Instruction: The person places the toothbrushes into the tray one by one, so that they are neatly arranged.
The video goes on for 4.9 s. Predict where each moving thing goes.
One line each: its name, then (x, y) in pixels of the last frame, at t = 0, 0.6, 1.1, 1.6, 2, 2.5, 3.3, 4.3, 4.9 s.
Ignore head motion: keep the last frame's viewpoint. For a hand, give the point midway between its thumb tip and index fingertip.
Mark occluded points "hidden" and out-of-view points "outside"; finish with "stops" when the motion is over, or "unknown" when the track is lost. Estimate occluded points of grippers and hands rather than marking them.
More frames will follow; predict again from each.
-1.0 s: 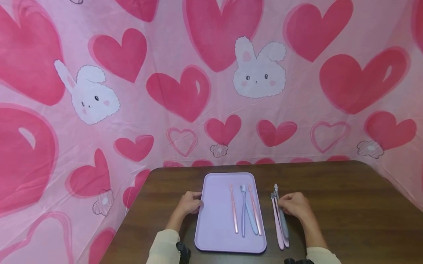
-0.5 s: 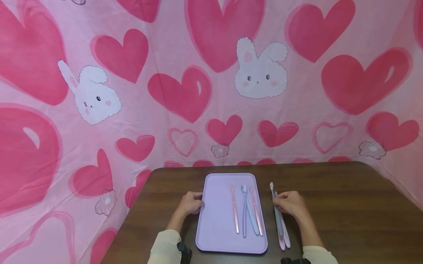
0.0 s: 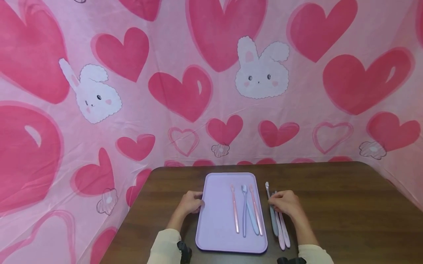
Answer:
gray toothbrush: (272, 210) (267, 210) (262, 209) (259, 210) (255, 210) (252, 210) (245, 210) (240, 212) (240, 212)
right hand: (271, 204) (266, 204) (262, 203) (258, 202) (254, 203) (251, 203) (244, 203) (242, 202) (255, 196)

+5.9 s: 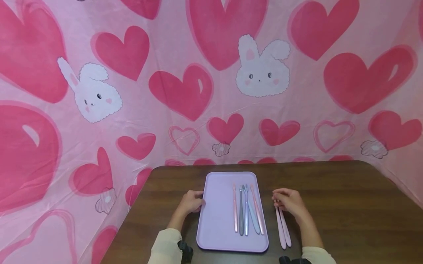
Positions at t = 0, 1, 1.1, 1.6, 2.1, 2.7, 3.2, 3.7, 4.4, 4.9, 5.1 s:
pink toothbrush with gray bristles: (283, 219) (283, 219) (283, 219) (283, 219) (285, 220) (285, 217) (284, 215) (281, 213) (273, 211) (266, 211) (264, 211)
right hand: (275, 196) (283, 209) (283, 210) (283, 214) (282, 212) (284, 211) (283, 209) (280, 207) (272, 205) (265, 205) (263, 205)

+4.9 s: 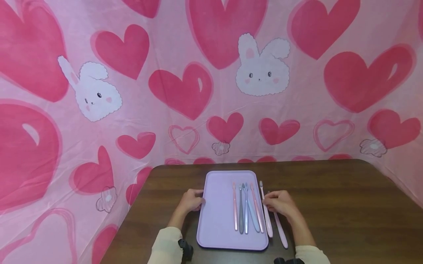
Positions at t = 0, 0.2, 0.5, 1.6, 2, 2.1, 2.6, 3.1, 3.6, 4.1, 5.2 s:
pink toothbrush with gray bristles: (266, 209) (264, 209) (261, 208) (251, 208) (248, 207) (248, 207) (244, 205) (241, 204) (237, 203) (233, 203) (230, 202)
right hand: (265, 203) (262, 203) (260, 203) (250, 202) (247, 201) (247, 201) (243, 199) (239, 198) (235, 197) (231, 197) (230, 196)

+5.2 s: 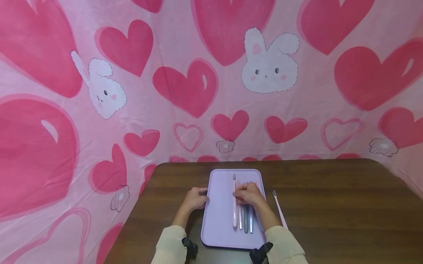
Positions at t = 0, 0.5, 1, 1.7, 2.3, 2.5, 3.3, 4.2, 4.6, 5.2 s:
right hand: (234, 195) (235, 196) (237, 194) (250, 190) (268, 190) (276, 190) (282, 205) (280, 214) (280, 213) (281, 210)

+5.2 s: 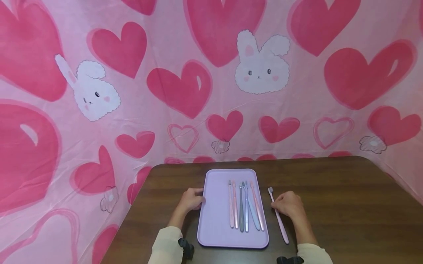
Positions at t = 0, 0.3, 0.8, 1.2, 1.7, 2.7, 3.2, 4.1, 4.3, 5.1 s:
pink toothbrush with gray bristles: (278, 216) (278, 214) (273, 210) (270, 208) (264, 206) (252, 205) (249, 205) (244, 203) (242, 203) (237, 203)
right hand: (275, 208) (276, 206) (272, 202) (268, 201) (263, 198) (251, 198) (247, 198) (243, 197) (241, 197) (236, 197)

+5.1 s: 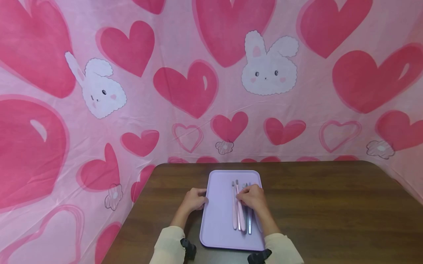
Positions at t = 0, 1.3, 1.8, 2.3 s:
pink toothbrush with gray bristles: (240, 205) (232, 205) (231, 205) hidden

